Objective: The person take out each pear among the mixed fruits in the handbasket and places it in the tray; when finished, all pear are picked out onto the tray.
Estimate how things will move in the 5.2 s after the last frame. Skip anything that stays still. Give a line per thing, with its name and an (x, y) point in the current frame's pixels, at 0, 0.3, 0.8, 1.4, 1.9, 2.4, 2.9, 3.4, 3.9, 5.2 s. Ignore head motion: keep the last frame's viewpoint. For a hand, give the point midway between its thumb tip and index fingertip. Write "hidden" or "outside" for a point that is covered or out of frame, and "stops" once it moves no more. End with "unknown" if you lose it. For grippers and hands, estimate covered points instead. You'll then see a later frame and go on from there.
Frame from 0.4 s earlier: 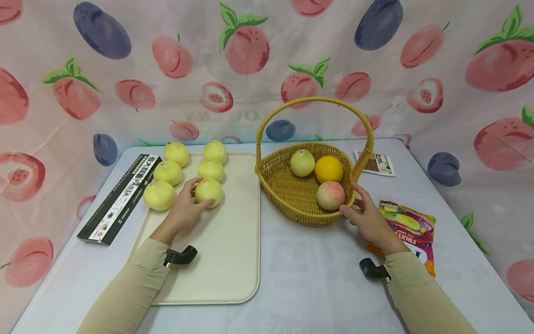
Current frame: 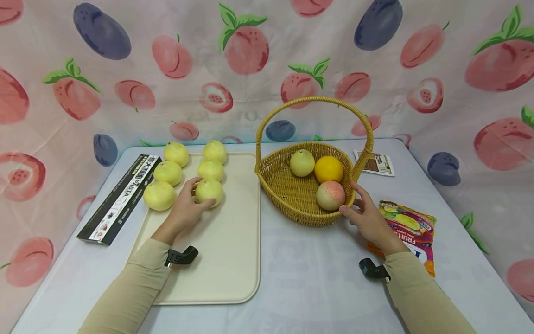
yellow-green pear: (302, 162) (302, 162) (302, 162) (302, 162) (302, 162) (302, 163) (302, 163) (303, 163) (302, 165) (305, 175)
left hand: (208, 188) (204, 181) (225, 177) (276, 181) (300, 158) (307, 153) (309, 154) (308, 157) (306, 159) (311, 168)

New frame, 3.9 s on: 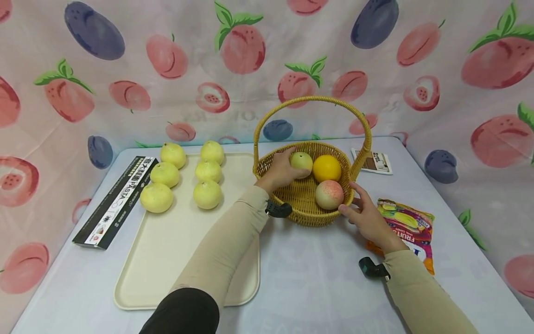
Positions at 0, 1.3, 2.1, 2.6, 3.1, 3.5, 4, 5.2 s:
yellow-green pear: (300, 164) (303, 175) (292, 172) (265, 179) (237, 182) (213, 185) (184, 188) (183, 198)
left hand: (304, 159) (309, 167) (298, 165) (270, 172) (240, 175) (215, 176) (186, 180) (184, 191)

